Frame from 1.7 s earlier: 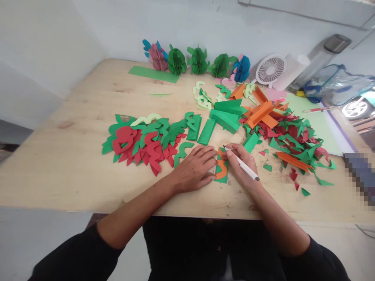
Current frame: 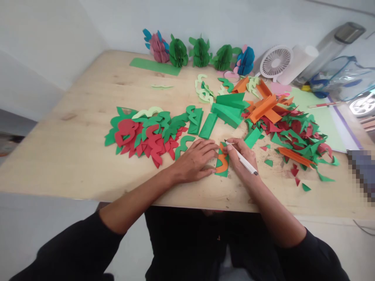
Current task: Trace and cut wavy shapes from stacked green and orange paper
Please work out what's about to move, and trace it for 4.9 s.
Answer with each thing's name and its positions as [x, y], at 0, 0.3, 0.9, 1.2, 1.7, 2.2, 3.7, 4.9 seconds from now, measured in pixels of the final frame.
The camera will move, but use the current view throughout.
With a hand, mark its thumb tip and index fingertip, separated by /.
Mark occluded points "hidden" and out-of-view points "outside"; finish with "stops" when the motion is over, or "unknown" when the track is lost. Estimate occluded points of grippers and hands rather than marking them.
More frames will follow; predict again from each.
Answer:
left hand: [213, 168]/[217, 159] [211, 161]/[216, 160] [213, 171]/[214, 167] [216, 172]/[215, 168] [215, 170]/[214, 168] [215, 170]/[215, 169] [211, 170]/[213, 168] [216, 167]/[218, 166]

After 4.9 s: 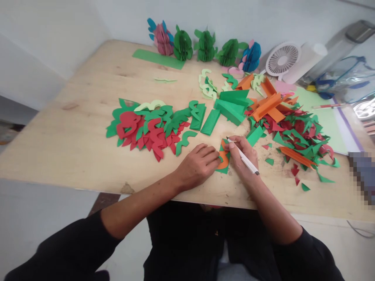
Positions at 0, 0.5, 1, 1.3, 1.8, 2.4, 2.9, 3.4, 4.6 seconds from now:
white pen: [243, 156] [243, 156] [243, 156] [244, 156] [244, 154] [247, 148] [245, 148] [245, 149] [251, 163]
left hand: [217, 163]/[219, 163] [218, 164]/[219, 164] [222, 160]/[221, 157] [222, 160]/[221, 157] [221, 160]/[220, 158] [221, 160]/[221, 157] [221, 160]/[222, 157] [221, 161]/[222, 156] [221, 162]/[225, 155]
right hand: [229, 144]/[227, 140] [229, 144]/[228, 141] [229, 144]/[228, 140] [230, 144]/[229, 140] [231, 143]/[229, 139] [230, 142]/[229, 143] [228, 142]/[228, 143] [229, 143]/[228, 146] [234, 155]/[232, 157]

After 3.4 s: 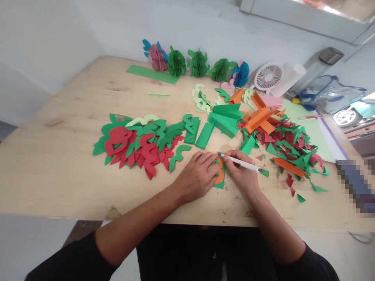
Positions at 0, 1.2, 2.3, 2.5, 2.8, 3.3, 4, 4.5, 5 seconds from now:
white pen: [241, 162] [247, 177] [246, 180] [252, 181] [245, 182] [236, 185] [251, 178] [251, 175] [249, 174]
left hand: [217, 175]/[217, 169] [217, 176]/[221, 168] [217, 176]/[220, 169] [217, 176]/[221, 169] [217, 176]/[221, 168] [216, 176]/[221, 168] [212, 180]/[219, 173] stops
right hand: [224, 157]/[224, 160] [230, 169]/[228, 171] [227, 173]/[227, 175] [232, 173]/[230, 173] [232, 171]/[226, 164] [226, 174]/[220, 166] [235, 168]/[229, 167] [232, 169]/[231, 170] [231, 168]/[230, 170]

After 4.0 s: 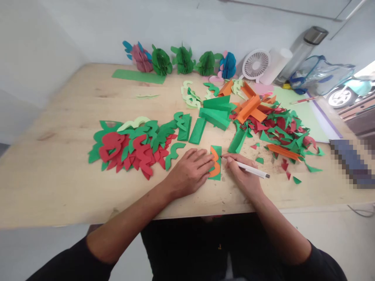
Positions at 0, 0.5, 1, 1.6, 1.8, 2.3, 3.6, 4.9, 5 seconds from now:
white pen: [245, 166] [244, 163] [243, 163] [243, 165] [243, 165] [243, 166] [242, 168] [246, 178] [246, 178]
right hand: [229, 158]/[223, 158] [225, 159]/[226, 161] [225, 159]/[225, 161] [225, 160]/[225, 163] [225, 160]/[225, 163] [224, 161]/[225, 164] [223, 165]/[224, 167] [227, 172]/[227, 176] [227, 173]/[227, 176]

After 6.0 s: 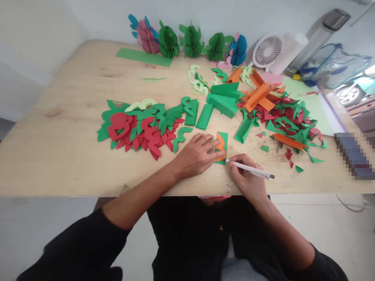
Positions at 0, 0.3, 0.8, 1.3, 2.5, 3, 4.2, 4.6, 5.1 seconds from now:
white pen: [250, 169] [249, 170] [244, 170] [241, 171] [251, 167] [257, 170] [235, 181] [236, 181] [247, 166]
left hand: [214, 157]/[223, 155] [214, 158]/[223, 155] [214, 157]/[222, 154] [215, 157]/[222, 154] [213, 157]/[222, 154] [213, 157]/[222, 153] [211, 157]/[217, 151] stops
right hand: [230, 162]/[230, 166] [229, 163]/[230, 167] [223, 165]/[223, 166] [222, 165]/[221, 167] [230, 161]/[230, 165] [237, 160]/[234, 159] [226, 167]/[220, 158] [226, 167]/[219, 158] [230, 155]/[224, 151]

